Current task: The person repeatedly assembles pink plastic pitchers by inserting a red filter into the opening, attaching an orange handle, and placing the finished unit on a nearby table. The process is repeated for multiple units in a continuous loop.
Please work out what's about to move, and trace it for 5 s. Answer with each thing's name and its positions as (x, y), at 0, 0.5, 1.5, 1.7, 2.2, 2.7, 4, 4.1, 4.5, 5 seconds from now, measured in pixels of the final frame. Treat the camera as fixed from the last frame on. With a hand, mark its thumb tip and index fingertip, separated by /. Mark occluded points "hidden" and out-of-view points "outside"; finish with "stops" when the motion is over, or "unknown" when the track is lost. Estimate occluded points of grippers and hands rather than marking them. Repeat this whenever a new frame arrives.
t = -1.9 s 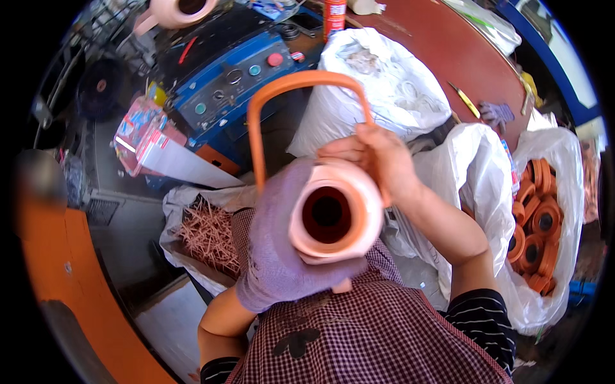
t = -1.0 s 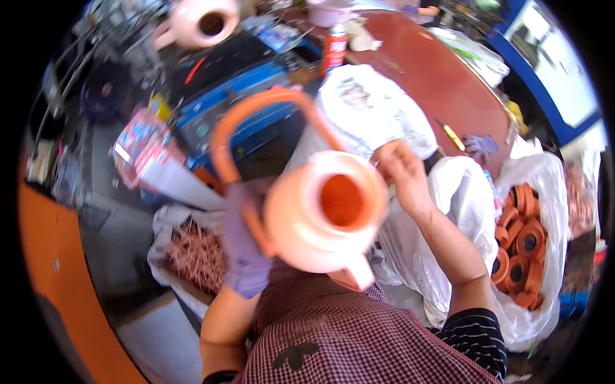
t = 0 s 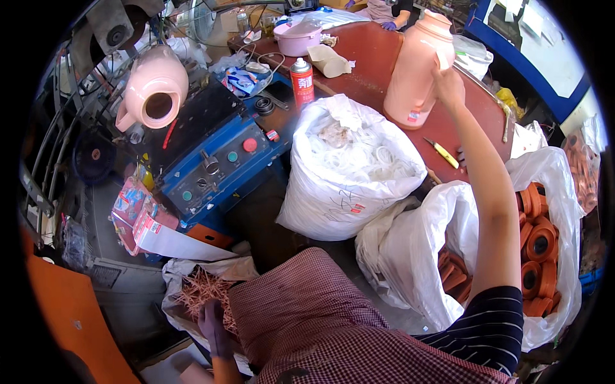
pink plastic pitcher: (418, 73) (217, 75) (217, 75) (217, 75) (217, 75) hidden hidden hidden hidden hidden
pink plastic pitcher: hidden (193, 383) outside outside (174, 336) (194, 322) (215, 319) (202, 327) (206, 332) (193, 344)
red and white sticker: hidden hidden hidden hidden hidden (234, 255) (250, 283) (253, 285) (251, 292) (255, 291)
left hand: (210, 302)/(214, 300) (225, 317)/(227, 314) outside outside (209, 351)/(201, 344) (231, 343)/(219, 336) (234, 346)/(223, 338) (234, 346)/(224, 338) (233, 346)/(220, 339) (212, 347)/(191, 334)
right hand: (435, 69)/(440, 82) (401, 106)/(401, 98) (249, 156)/(246, 153) (183, 211)/(176, 209) (163, 207)/(162, 205) (237, 249)/(238, 247) (262, 269)/(264, 252) (253, 274)/(252, 265) (250, 292)/(246, 288) (253, 276)/(251, 285)

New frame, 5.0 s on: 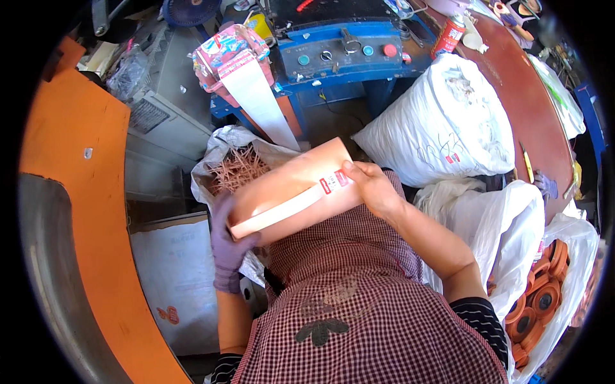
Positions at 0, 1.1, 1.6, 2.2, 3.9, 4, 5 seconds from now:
pink plastic pitcher: (291, 194) (248, 203) (283, 223) (174, 172) (327, 174) (327, 172) (253, 169)
thin pink plastic sprue: hidden (238, 165) (261, 222) hidden hidden hidden hidden
left hand: (247, 229)/(229, 205) (243, 234)/(240, 117) (287, 270)/(297, 162) (150, 192)/(85, 178) (365, 199)/(344, 148) (364, 200)/(344, 149) (238, 185)/(169, 138)
right hand: (344, 164)/(331, 174) (286, 223)/(263, 201) (282, 273)/(289, 255) (470, 124)/(475, 127) (355, 205)/(346, 197) (355, 206)/(345, 198) outside

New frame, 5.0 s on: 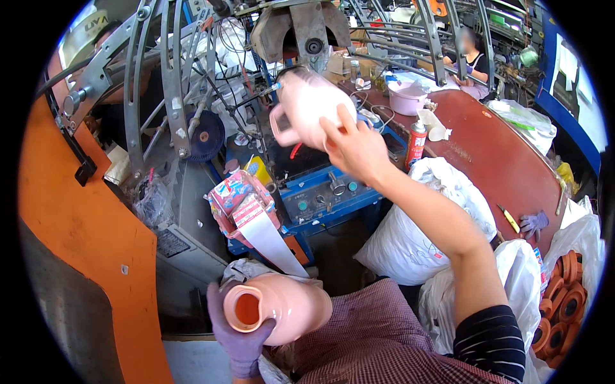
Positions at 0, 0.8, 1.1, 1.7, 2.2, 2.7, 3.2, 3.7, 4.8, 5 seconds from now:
pink plastic pitcher: (281, 307) (314, 101) (308, 96) (312, 98) (312, 109) stops
pink plastic pitcher: (314, 108) (427, 297) (424, 292) (421, 293) (437, 301) (423, 313) (351, 261) (309, 292) (347, 291) (359, 293)
round orange base cap: hidden hidden hidden hidden (574, 317) (551, 339) (550, 244) (384, 346) (417, 255) (445, 252)
left hand: (272, 319)/(211, 282) (340, 141)/(336, 118) (325, 131)/(332, 110) (320, 133)/(332, 110) (390, 264)/(410, 221) (378, 308)/(380, 254) (270, 264)/(276, 254) (278, 333)/(258, 315) (264, 319)/(256, 305) (243, 311)/(243, 294)
right hand: (336, 149)/(325, 120) (428, 275)/(436, 248) (427, 275)/(435, 247) (422, 283)/(433, 252) (446, 288)/(462, 246) (545, 333)/(549, 337) (550, 260)/(558, 246) (396, 357)/(385, 342) (427, 281)/(417, 260) (432, 262)/(416, 258)

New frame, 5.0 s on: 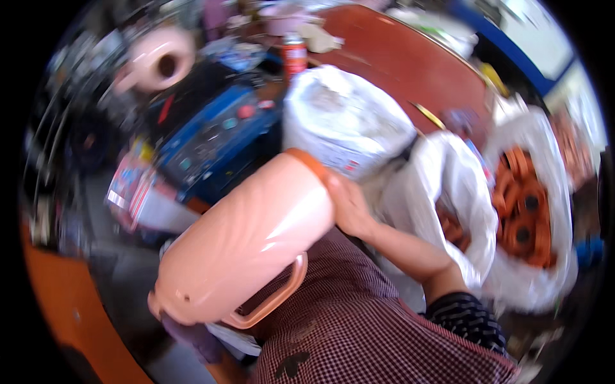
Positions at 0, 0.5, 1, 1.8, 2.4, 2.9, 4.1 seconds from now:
pink plastic pitcher: (248, 242) (260, 253) (262, 252) (235, 273) (270, 286) (342, 249) (239, 222)
round orange base cap: (312, 166) (358, 249) (370, 246) hidden hidden hidden hidden
orange carrying handle: hidden (436, 191) (452, 162) (308, 99) (186, 204) (235, 177) (111, 163)
left hand: (164, 302)/(159, 284) (196, 241)/(173, 220) (231, 268)/(186, 207) (224, 313)/(153, 273) (281, 314)/(210, 270) (232, 253)/(246, 240) (137, 266)/(175, 246)
right hand: (328, 180)/(310, 180) (438, 213)/(439, 213) (457, 161)/(454, 155) (330, 136)/(340, 143) (238, 211)/(234, 232) (312, 185)/(321, 210) (300, 259)/(287, 230)

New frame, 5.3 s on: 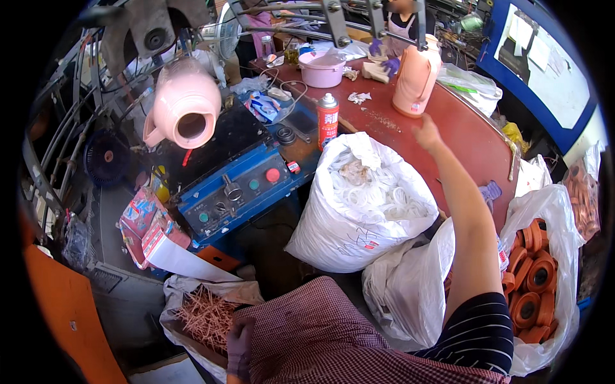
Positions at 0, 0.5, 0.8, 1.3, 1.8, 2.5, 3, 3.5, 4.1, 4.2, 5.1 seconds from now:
pink plastic pitcher: hidden hidden hidden hidden outside outside (188, 358) (185, 320) (191, 331) (191, 336) (193, 344)
left hand: (249, 324)/(250, 320) (193, 371)/(192, 369) outside outside outside outside (173, 383)/(177, 376) (180, 320)/(186, 305) (180, 326)/(183, 309) (179, 331)/(182, 315) (183, 337)/(187, 326)
right hand: (413, 127)/(423, 115) (327, 224)/(314, 218) (265, 278)/(259, 279) (260, 323)/(253, 322) (286, 334)/(281, 333) (281, 333)/(283, 334) (266, 335)/(265, 332) (247, 351)/(226, 332) (259, 357)/(239, 345) (257, 356)/(237, 346) (245, 326)/(229, 313)

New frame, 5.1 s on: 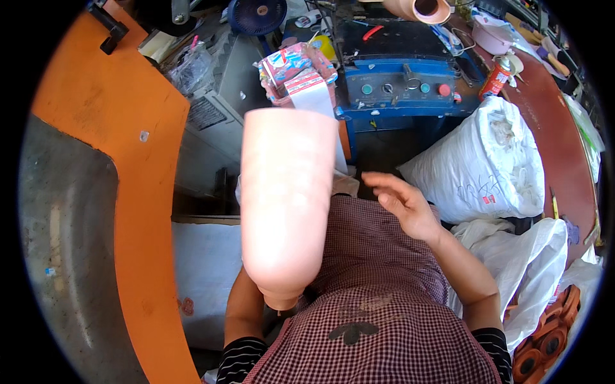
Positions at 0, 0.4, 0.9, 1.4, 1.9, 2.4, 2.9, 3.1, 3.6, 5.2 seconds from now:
pink plastic pitcher: (286, 204) (329, 228) (330, 215) (333, 205) (334, 205) (333, 206) (329, 205) (336, 204) stops
red and white sticker: hidden hidden hidden hidden (307, 102) (314, 116) (321, 133) (390, 162) (379, 192) (381, 201)
white sticker backing strip: (313, 98) (313, 98) (312, 123) (309, 124) (321, 125) (321, 130) (321, 119) stops
left hand: (281, 191)/(290, 182) (290, 214)/(296, 214) (326, 231)/(322, 209) (341, 243)/(341, 220) (342, 246)/(342, 223) (343, 247)/(341, 224) (332, 234)/(324, 215) (336, 235)/(329, 215) (341, 239)/(334, 217) (325, 237)/(324, 217)
right hand: (380, 199)/(369, 179) (390, 184)/(374, 186) (319, 96)/(315, 89) (314, 95)/(310, 92) (317, 107)/(314, 96) (307, 99)/(308, 94) (333, 137)/(332, 132) (394, 161)/(399, 162) (384, 190)/(389, 192) (374, 208)/(371, 201)

